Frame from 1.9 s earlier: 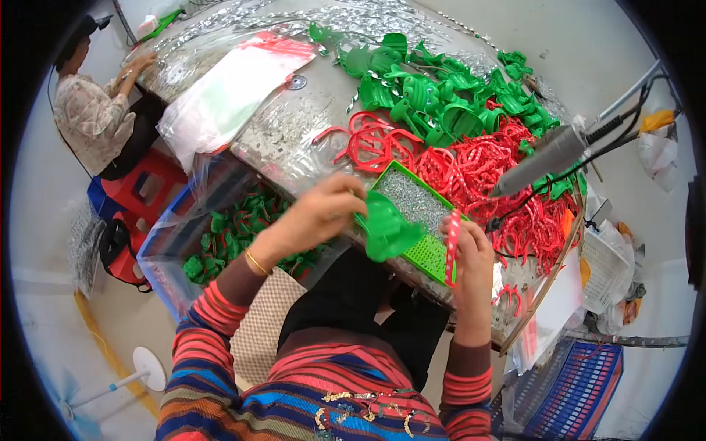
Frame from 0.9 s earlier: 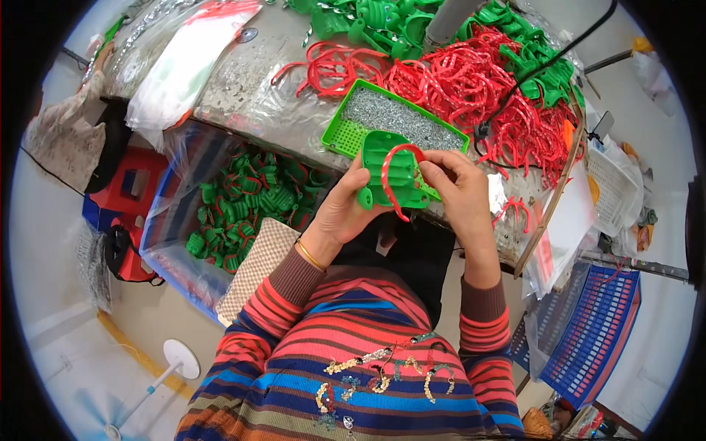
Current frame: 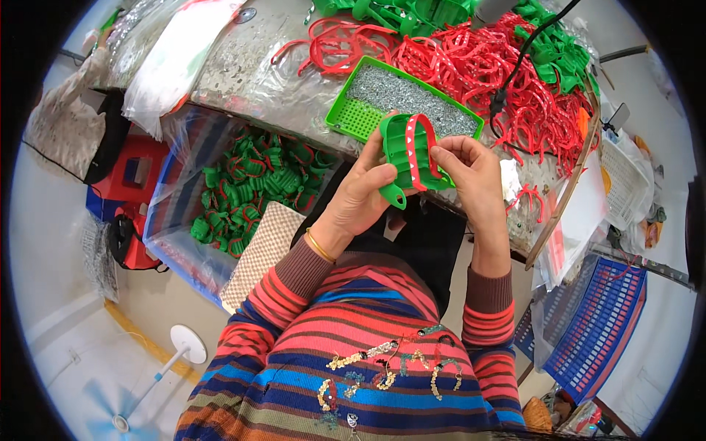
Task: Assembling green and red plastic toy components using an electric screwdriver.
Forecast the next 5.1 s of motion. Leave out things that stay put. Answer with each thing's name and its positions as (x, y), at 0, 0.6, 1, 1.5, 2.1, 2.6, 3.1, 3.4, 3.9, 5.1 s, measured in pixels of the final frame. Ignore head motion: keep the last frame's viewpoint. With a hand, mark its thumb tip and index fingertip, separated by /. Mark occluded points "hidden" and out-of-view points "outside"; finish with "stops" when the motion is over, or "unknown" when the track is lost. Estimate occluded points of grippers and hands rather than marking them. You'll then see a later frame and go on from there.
green plastic toy jaw: (410, 157) (408, 163) (406, 170) (388, 186) (408, 215) (413, 209) (409, 205) (406, 203) (404, 203) (408, 207)
red U-shaped teeth strip: (414, 135) (409, 136) (407, 142) (394, 155) (415, 185) (419, 181) (414, 178) (412, 175) (410, 175) (416, 174)
gray electric screwdriver: (492, 10) (492, 10) (492, 10) (492, 10) outside (521, 108) (486, 96) (484, 95) (505, 101) (503, 134)
left hand: (396, 167)/(395, 118) (411, 178)/(397, 125) (409, 179)/(396, 130) (372, 181)/(390, 146) (391, 199)/(424, 186) (398, 191)/(432, 196) unknown
right hand: (434, 150)/(434, 148) (430, 158)/(433, 159) (427, 165)/(430, 164) (418, 183)/(425, 183) outside (477, 95)/(482, 87) (447, 90)/(451, 85) (446, 91)/(450, 86) (464, 89)/(471, 78) (450, 130)/(453, 112)

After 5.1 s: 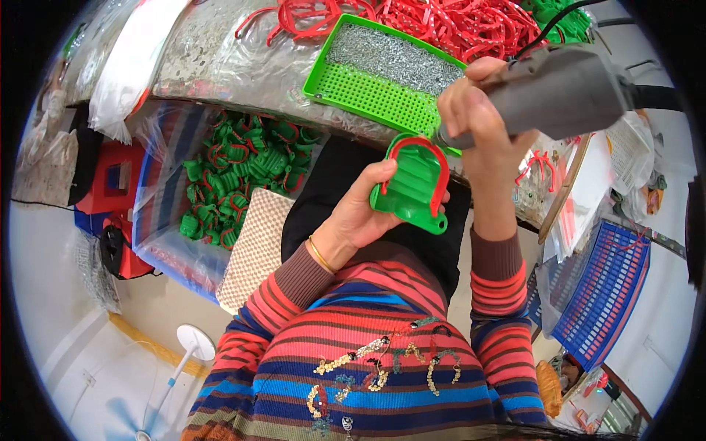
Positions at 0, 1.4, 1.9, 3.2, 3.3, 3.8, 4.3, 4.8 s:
green plastic toy jaw: (411, 184) (397, 173) (397, 174) (387, 173) (385, 170) (387, 169) (387, 170) (391, 183)
red U-shaped teeth strip: (418, 144) (400, 140) (400, 137) (391, 138) (389, 136) (390, 135) (389, 134) (377, 145)
gray electric screwdriver: (541, 97) (507, 56) (549, 151) (526, 72) (518, 72) (506, 74) (521, 83) (449, 128)
left hand: (392, 160)/(436, 163) (373, 149)/(419, 160) (372, 149)/(415, 153) (363, 150)/(406, 155) (361, 148)/(406, 154) (362, 148)/(407, 153) (359, 143)/(408, 149) (364, 149)/(404, 146)
right hand: (464, 89)/(464, 68) (458, 49)/(460, 41) (475, 119)/(475, 96) (467, 64)/(472, 54) (462, 68)/(468, 58) (453, 72)/(458, 61) (468, 66)/(470, 48) (394, 100)/(391, 77)

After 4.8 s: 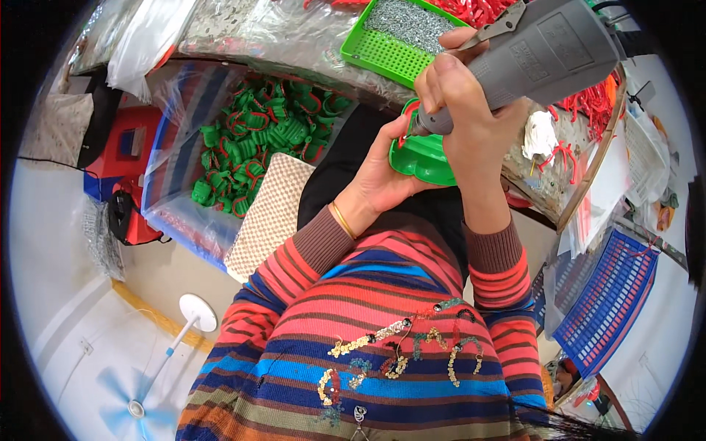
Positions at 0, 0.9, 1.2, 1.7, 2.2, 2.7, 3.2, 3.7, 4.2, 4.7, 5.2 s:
green plastic toy jaw: (422, 152) (340, 149) hidden hidden hidden hidden hidden hidden hidden hidden hidden
red U-shaped teeth strip: (411, 112) (342, 122) hidden hidden hidden hidden hidden hidden hidden hidden hidden
green plastic toy jaw: hidden hidden hidden outside hidden (200, 45) (250, 75) (281, 43) (393, 66) (478, 91) (452, 95)
red U-shaped teeth strip: outside outside outside outside outside outside (290, 1) outside (387, 62) (416, 72) (434, 76)
left hand: (399, 113)/(437, 118) (318, 126)/(347, 125) (266, 136)/(254, 130) outside (373, 69)/(364, 54) (255, 78)/(321, 64) (265, 100)/(321, 79) (291, 68)/(355, 58) (342, 70)/(402, 65) (375, 87)/(424, 83) (390, 93)/(412, 73)
right hand: (445, 58)/(443, 38) (580, 60)/(560, 8) (574, 26)/(564, 2) (575, 10)/outside (475, 32)/(466, 18) (300, 62)/(298, 44) outside/(299, 2) outside (435, 79)/(430, 51) (458, 92)/(461, 81) (461, 93)/(459, 91)

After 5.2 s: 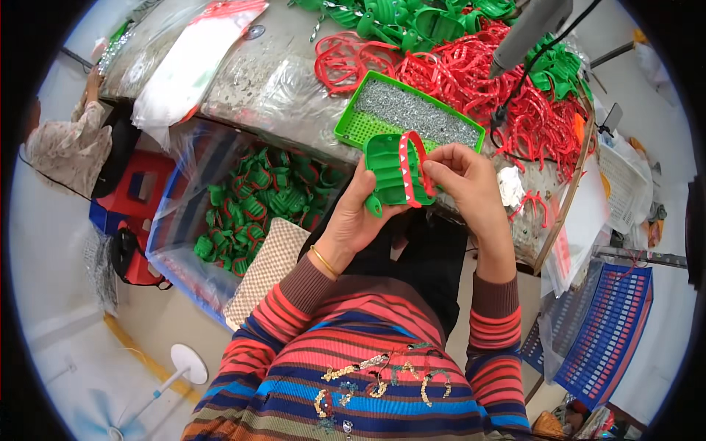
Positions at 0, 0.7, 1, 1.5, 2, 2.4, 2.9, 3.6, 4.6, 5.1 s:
green plastic toy jaw: (394, 171) (397, 182) (398, 183) (396, 182) (399, 201) (380, 180) (386, 183) (388, 192) (386, 193) (378, 188)
red U-shaped teeth strip: (407, 152) (405, 163) (406, 160) (405, 160) (398, 179) (387, 161) (395, 165) (400, 175) (401, 178) (386, 176)
left hand: (371, 169)/(390, 150) (384, 186)/(390, 148) (404, 201)/(393, 148) (411, 200)/(395, 150) (377, 208)/(398, 183) (371, 193)/(390, 164) (390, 204)/(385, 158) (396, 214)/(392, 164) (400, 210)/(395, 166) (368, 202)/(393, 178)
right hand: (428, 164)/(427, 163) (426, 171)/(427, 171) (426, 173)/(429, 173) (426, 176)/(428, 176) (477, 145)/(479, 140) (434, 160)/(433, 152) (421, 183)/(421, 181) (421, 190)/(422, 191) (421, 195)/(421, 194) (444, 162)/(451, 155)

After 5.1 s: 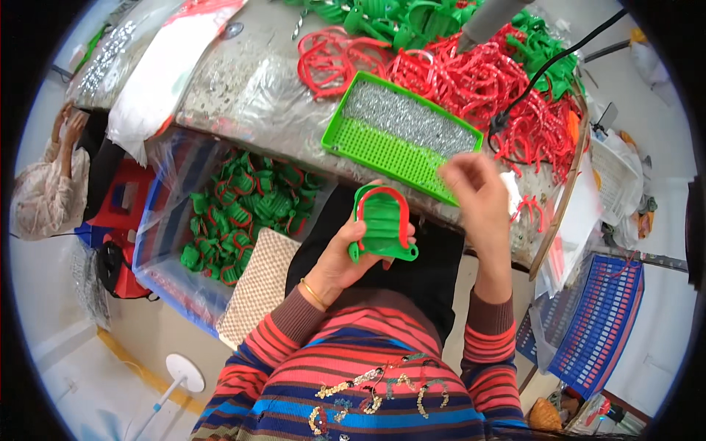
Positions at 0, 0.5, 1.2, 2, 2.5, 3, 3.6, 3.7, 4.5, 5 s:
gray electric screwdriver: (491, 19) (461, 15) (501, 118) (495, 119) (513, 140) (511, 154) (506, 167) (516, 168) (568, 195) (573, 210)
green plastic toy jaw: (382, 224) (407, 234) (414, 228) (413, 226) (412, 225) (412, 225) (411, 231) (412, 233) (428, 243) (381, 227)
red U-shaped teeth strip: (384, 193) (413, 203) (419, 198) (418, 197) (418, 196) (419, 196) (419, 200) (420, 201) (435, 209) (384, 198)
left hand: (364, 220)/(387, 187) (390, 220)/(427, 221) (395, 209)/(431, 215) unknown
right hand: (444, 172)/(451, 164) outside (467, 111)/(470, 106) (457, 111)/(459, 109) (461, 128)/(466, 116) (462, 143)/(467, 132) (457, 153)/(462, 147) (466, 154)/(470, 144) (542, 170)/(531, 134) (602, 201)/(594, 164)

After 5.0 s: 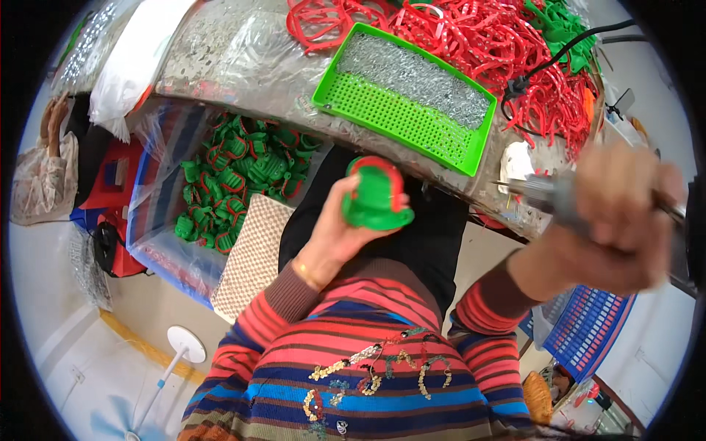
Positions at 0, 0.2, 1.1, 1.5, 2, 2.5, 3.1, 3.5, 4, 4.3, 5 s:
gray electric screwdriver: (607, 207) (586, 107) (509, 78) (539, 84) (574, 150) (584, 163) (667, 252) (526, 99) (511, 89) (510, 88) (530, 126)
green plastic toy jaw: (375, 196) (374, 197) (397, 191) (395, 187) (401, 178) (409, 178) (402, 208) (395, 177) (394, 180) (392, 180) (406, 200)
red U-shaped teeth strip: (378, 164) (377, 161) (402, 154) (400, 149) (404, 134) (415, 133) (406, 170) (399, 138) (396, 142) (396, 142) (392, 159)
left hand: (363, 180)/(401, 182) (351, 182)/(396, 182) (363, 161)/(419, 173) (362, 158)/(418, 169) (365, 148)/(419, 150) (374, 147)/(424, 149) (376, 179)/(418, 180) (360, 149)/(417, 158) (360, 151)/(416, 160) (357, 152)/(414, 162) (375, 157)/(423, 163)
right hand: (642, 206)/(642, 161) (553, 76)/(553, 60) (462, 66)/(467, 60) (491, 61)/(497, 54) (507, 126)/(506, 102) (513, 139)/(514, 120) (645, 248)/(661, 184) (479, 82)/(488, 75) (464, 78)/(472, 71) (464, 78)/(471, 71) (434, 121)/(432, 93)

